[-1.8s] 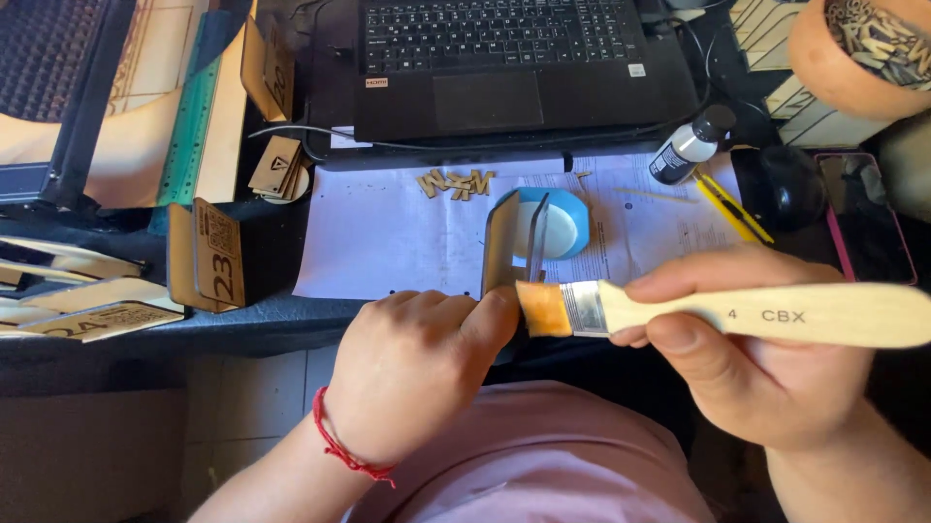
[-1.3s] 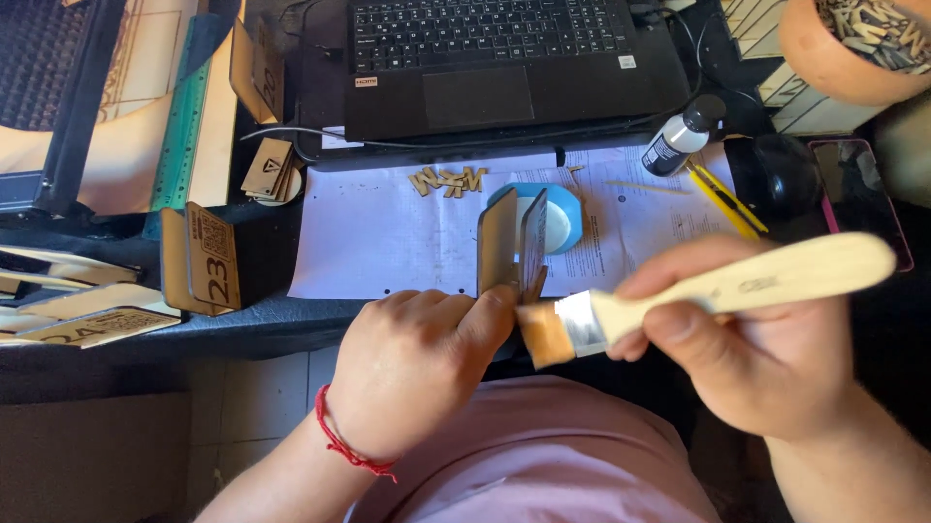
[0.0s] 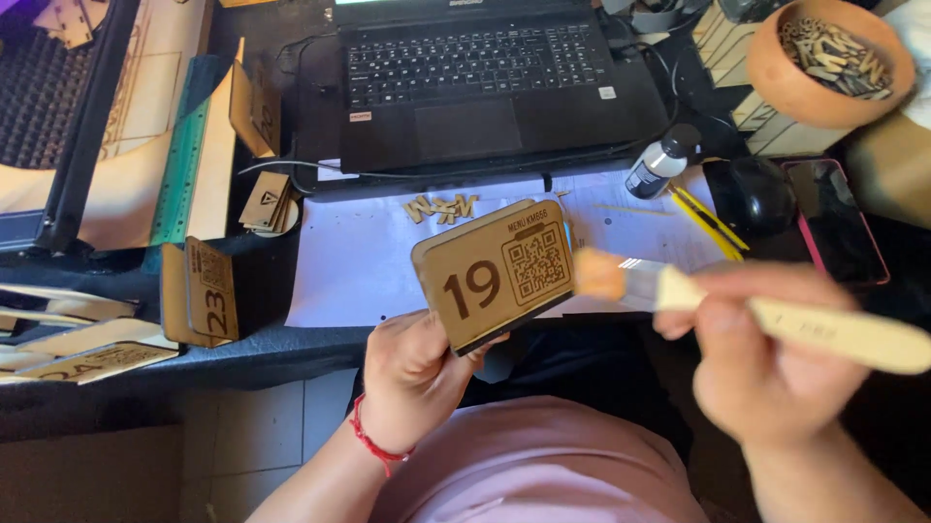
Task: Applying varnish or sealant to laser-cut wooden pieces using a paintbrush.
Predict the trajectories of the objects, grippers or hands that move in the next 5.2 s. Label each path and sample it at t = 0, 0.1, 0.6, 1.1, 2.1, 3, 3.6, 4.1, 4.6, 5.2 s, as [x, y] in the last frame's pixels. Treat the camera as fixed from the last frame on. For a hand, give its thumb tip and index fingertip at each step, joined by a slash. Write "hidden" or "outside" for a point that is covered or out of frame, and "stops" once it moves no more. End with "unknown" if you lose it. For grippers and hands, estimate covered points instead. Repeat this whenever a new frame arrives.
flat paintbrush with wooden handle: [742, 308] [686, 357] [650, 352] [635, 293] [739, 213] [669, 396] [656, 433] [671, 421] [658, 371] [723, 277]
left hand: [491, 331]/[497, 320] [492, 332]/[497, 324] [488, 331]/[497, 322] [489, 328]/[492, 324] [478, 337]/[488, 342] [465, 343]/[473, 346] [482, 347]/[489, 328] [464, 322]/[483, 313] [473, 314]/[487, 306] [465, 317]/[485, 307]
right hand: [706, 298]/[689, 288] [641, 342]/[623, 327] [620, 333]/[598, 320] [609, 280]/[590, 274] [716, 207]/[708, 201] [640, 389]/[626, 349] [655, 439]/[623, 388] [651, 386]/[627, 376] [638, 346]/[620, 344] [690, 268]/[682, 256]

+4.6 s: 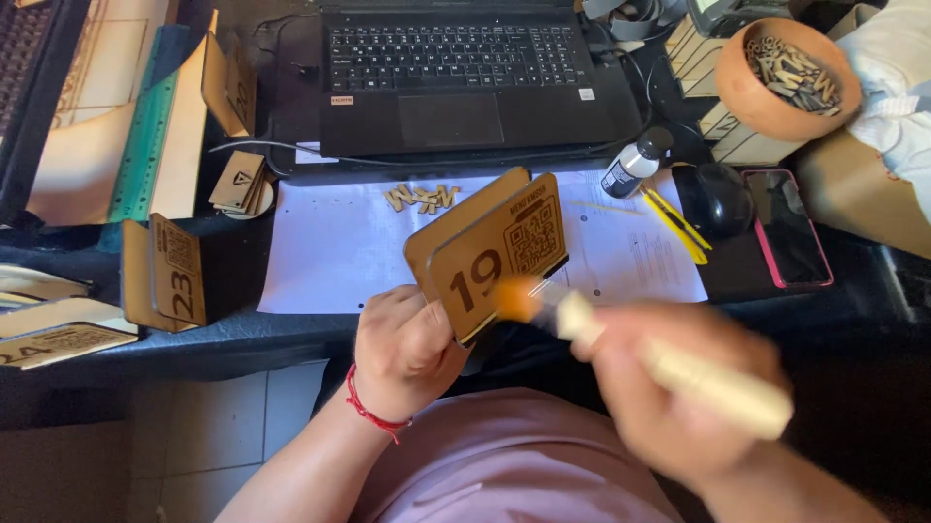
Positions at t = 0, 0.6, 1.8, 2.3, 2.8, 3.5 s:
flat paintbrush with wooden handle: [640, 353] [700, 266] [668, 263] [728, 411] [736, 393] [613, 259]
wooden holder engraved with 19 and QR code: [490, 254] [488, 251] [500, 247] [406, 264] [339, 329] [399, 461]
left hand: [459, 300]/[473, 292] [451, 303]/[472, 293] [448, 307]/[464, 309] [399, 313]/[372, 340] [320, 389]/[314, 373] [305, 480]/[358, 457]
right hand: [621, 330]/[605, 329] [672, 257]/[663, 246] [624, 261]/[620, 248] [712, 414]/[689, 393] [738, 414]/[730, 399] [741, 235]/[628, 237]

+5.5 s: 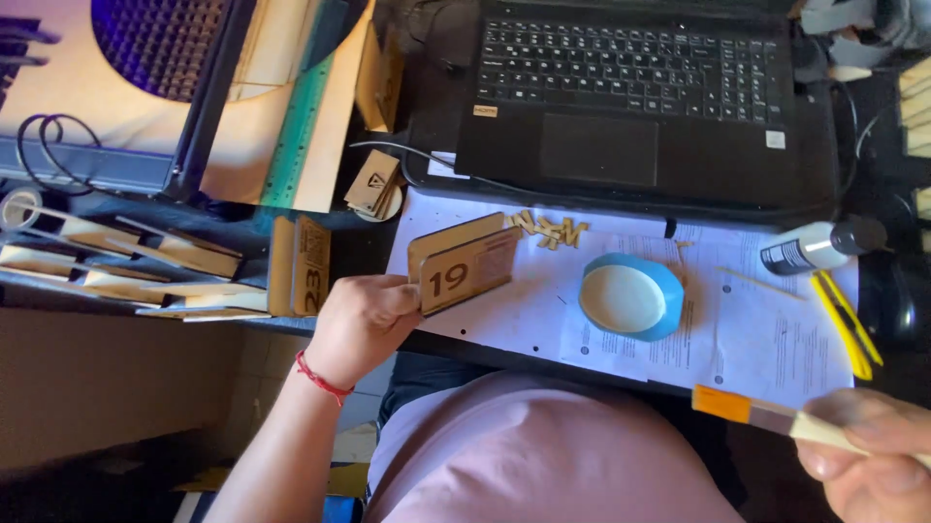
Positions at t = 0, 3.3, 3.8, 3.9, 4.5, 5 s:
flat paintbrush with wooden handle: [822, 431] hidden hidden hidden outside outside
wooden holder engraved with 19 and QR code: [465, 266] outside outside outside outside hidden
wooden holder with KM 656 lettering: hidden outside outside outside [682, 302] [791, 406]
left hand: [418, 302]/[405, 317] outside outside outside [631, 349]/[634, 306] [702, 440]/[732, 382]

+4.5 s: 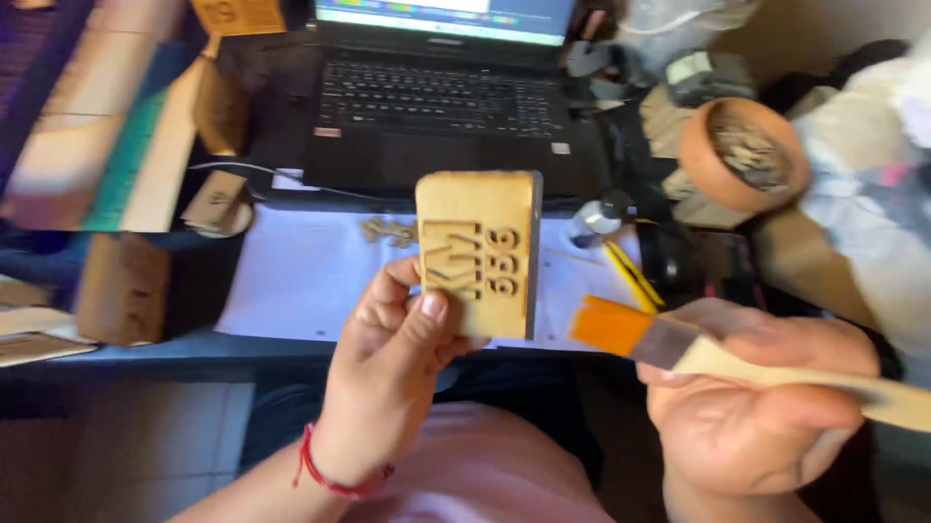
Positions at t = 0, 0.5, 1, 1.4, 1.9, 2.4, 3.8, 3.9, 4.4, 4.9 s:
flat paintbrush with wooden handle: [749, 366] [849, 375] [750, 391] [745, 400] [762, 409] [749, 368] [737, 459] [730, 462] [808, 419] [722, 455]
wooden holder with KM 656 lettering: [479, 254] [556, 323] [524, 291] [522, 289] [523, 290] [528, 290] [527, 300] [529, 302] [522, 299] [528, 305]
left hand: [436, 298]/[443, 266] [485, 352]/[511, 305] [478, 350]/[478, 303] [472, 354]/[471, 305] [468, 347]/[468, 298] [466, 336]/[470, 290] [460, 343]/[472, 289] [462, 344]/[472, 288] [448, 330]/[467, 285] [453, 340]/[470, 294]
right hand: [822, 406]/[751, 347] outside/[910, 361] [730, 389]/[732, 356] [719, 387]/[727, 355] [767, 407]/[777, 363] [730, 360]/[733, 329] [701, 473]/[677, 418] [695, 479]/[672, 423] [854, 469]/[834, 446] [662, 430]/[647, 393]

